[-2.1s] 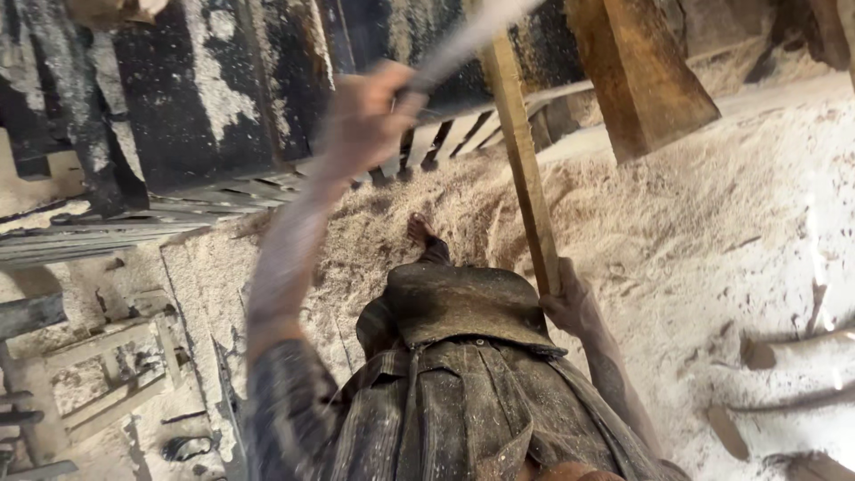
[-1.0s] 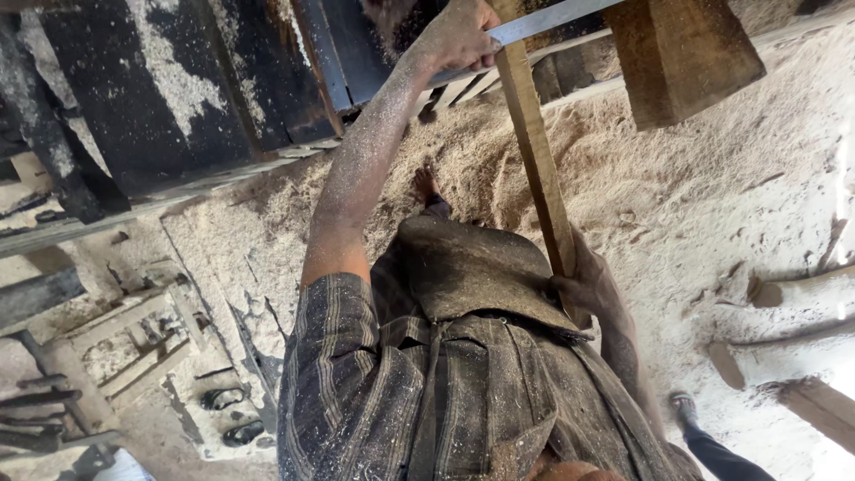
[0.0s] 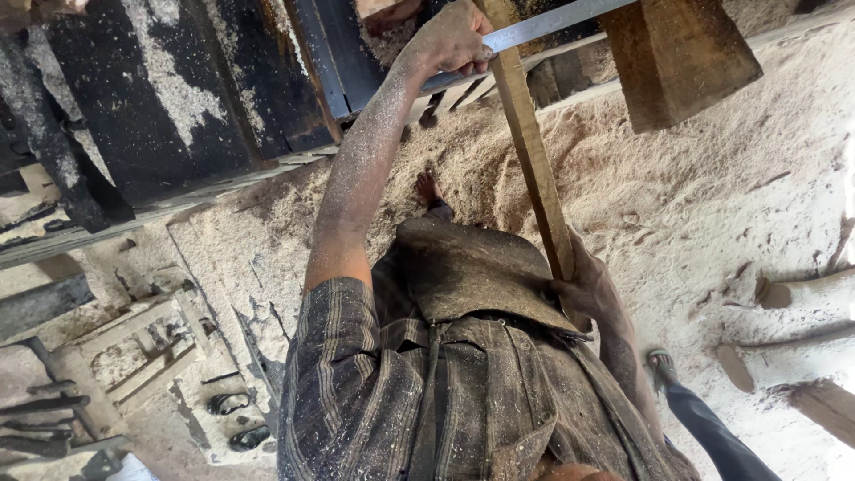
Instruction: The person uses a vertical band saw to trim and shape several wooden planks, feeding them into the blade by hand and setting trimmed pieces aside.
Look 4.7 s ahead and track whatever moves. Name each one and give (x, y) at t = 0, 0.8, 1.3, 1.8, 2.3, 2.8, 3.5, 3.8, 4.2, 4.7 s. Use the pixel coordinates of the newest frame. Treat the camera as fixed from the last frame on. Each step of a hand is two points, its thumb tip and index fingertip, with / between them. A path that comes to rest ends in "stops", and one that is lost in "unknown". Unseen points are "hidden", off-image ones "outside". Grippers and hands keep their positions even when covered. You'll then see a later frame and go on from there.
steel ruler: (554, 20) (553, 22) (505, 25) (514, 7) (597, 4) (595, 15) (587, 15) outside outside outside
flat tan board: (534, 160) (536, 150) (556, 133) (556, 155) (561, 165) (560, 162) (557, 156) (558, 104) outside outside
left hand: (491, 49)/(491, 51) (491, 48)/(491, 50) (462, 92)/(461, 104) (465, 63)/(473, 70) (521, 34)/(521, 37) (515, 41)/(519, 40) (510, 40)/(512, 37) (512, 23)/(514, 20) (411, 90)/(406, 67) outside
right hand: (545, 281)/(565, 230) (547, 276)/(566, 230) (575, 233)/(630, 184) (565, 253)/(572, 190) (570, 286)/(561, 230) (570, 284)/(560, 235) (564, 283)/(564, 232) (572, 276)/(562, 228) (569, 1)/outside outside

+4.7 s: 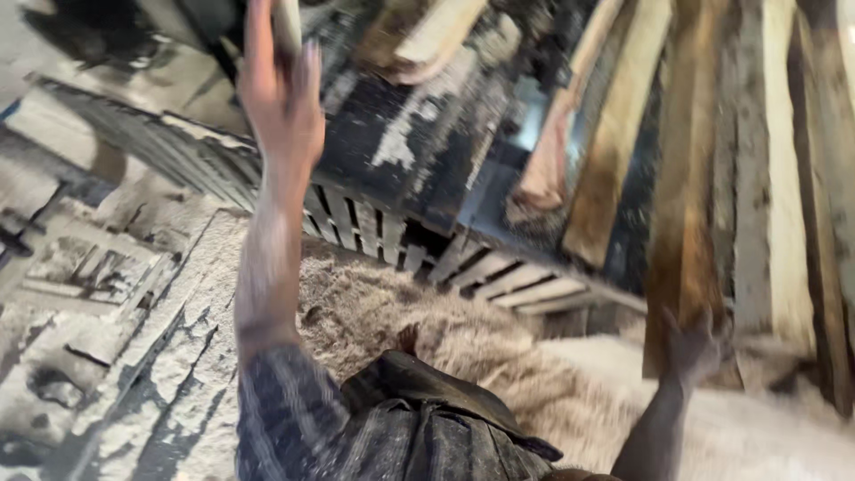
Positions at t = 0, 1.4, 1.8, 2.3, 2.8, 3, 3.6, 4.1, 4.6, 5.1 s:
narrow reddish-edged plank: (558, 120) (558, 120) (610, 143) (619, 136) (530, 241) (488, 340) outside outside (416, 459) (429, 354)
left hand: (317, 77)/(280, 27) (285, 114)/(285, 99) (326, 153)/(336, 137) (323, 154)/(330, 148) (428, 331)/(421, 307) (447, 394)/(454, 387) outside outside outside outside/(401, 462)
right hand: (658, 305)/(710, 298) (568, 216)/(617, 201) (552, 202)/(607, 195) (554, 204)/(606, 193) (480, 289)/(531, 268) (435, 436)/(481, 398) outside/(455, 460) outside/(446, 451) outside/(452, 429) (407, 388)/(458, 348)

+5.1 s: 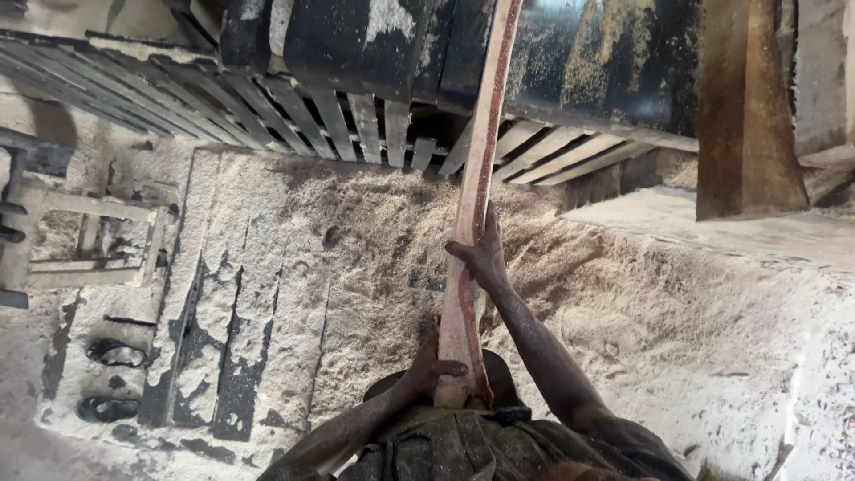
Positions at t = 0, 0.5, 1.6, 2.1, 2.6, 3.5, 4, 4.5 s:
narrow reddish-edged plank: (477, 194) (479, 136) (505, 41) (524, 5) hidden hidden hidden hidden
brown flared plank: (745, 110) (745, 110) (745, 110) (723, 110) (554, 147) (483, 402) (488, 363) (484, 348)
left hand: (461, 370)/(453, 330) (461, 301)/(464, 274) (484, 155)/(472, 103) (508, 71)/(481, 34) (521, 257)/(515, 250) outside outside outside/(448, 479)
right hand: (450, 251)/(496, 206) (456, 180)/(498, 152) (501, 149)/(511, 111) (701, 133)/(766, 110) (528, 193)/(582, 167) (463, 450)/(512, 380) (466, 408)/(518, 345) (463, 396)/(515, 330)

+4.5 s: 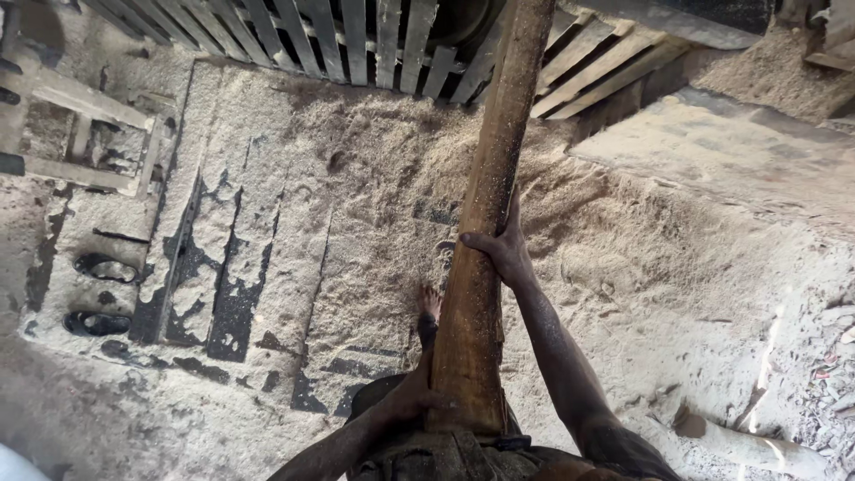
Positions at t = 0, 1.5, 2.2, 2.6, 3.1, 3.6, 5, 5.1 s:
brown flared plank: (486, 220) (529, 35) outside outside outside outside outside outside
left hand: (454, 404)/(441, 337) (474, 251)/(472, 212) (508, 173)/(503, 139) (510, 153)/(515, 121) (537, 70)/(516, 17) outside outside outside
right hand: (465, 241)/(521, 189) (482, 112)/(556, 45) (519, 28)/outside outside (565, 50)/(595, 28) outside outside outside

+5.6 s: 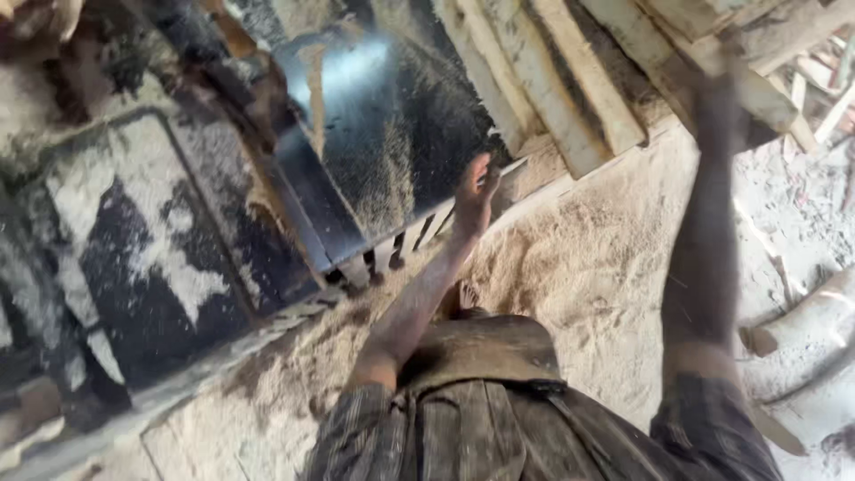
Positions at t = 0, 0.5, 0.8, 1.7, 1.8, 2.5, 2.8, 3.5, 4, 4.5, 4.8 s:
thick pale bark-edged plank: (561, 83) (483, 68) (477, 75) (437, 396) (454, 433) outside outside outside outside outside outside
left hand: (495, 172)/(484, 151) (487, 124)/(494, 128) (495, 115)/(450, 117) outside outside outside outside outside outside outside outside
right hand: (612, 92)/(665, 48) (502, 139)/(538, 94) (507, 119)/(502, 117) (496, 463)/(483, 452) (494, 475)/(481, 466) outside outside outside outside outside outside

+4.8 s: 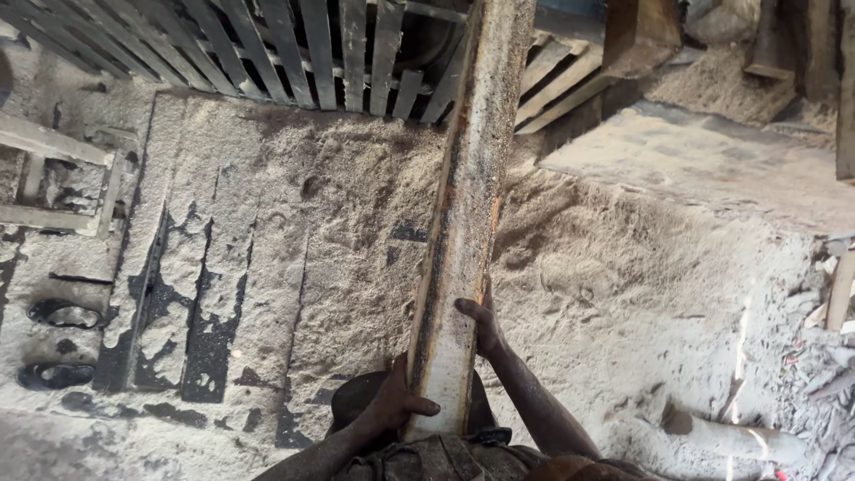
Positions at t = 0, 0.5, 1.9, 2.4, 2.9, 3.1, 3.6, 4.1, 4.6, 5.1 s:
brown flared plank: (641, 37) (641, 37) (641, 37) (641, 37) (641, 37) (641, 37) (641, 37) (641, 37) outside (533, 6)
thick pale bark-edged plank: (469, 214) (486, 173) (526, 67) (540, 29) outside outside outside outside outside hidden
left hand: (435, 408)/(418, 353) (454, 359)/(432, 311) (480, 242)/(484, 204) (495, 188)/(477, 142) (486, 150)/(471, 99) (485, 125)/(481, 101) (488, 47)/(492, 11) outside outside (498, 157)/(493, 148)
right hand: (461, 305)/(453, 286) (478, 258)/(469, 244) (525, 134)/(507, 141) (552, 107)/(525, 118) (525, 124)/(536, 104) (527, 112)/(533, 89) (537, 20)/(540, 13) outside outside (506, 60)/(538, 60)

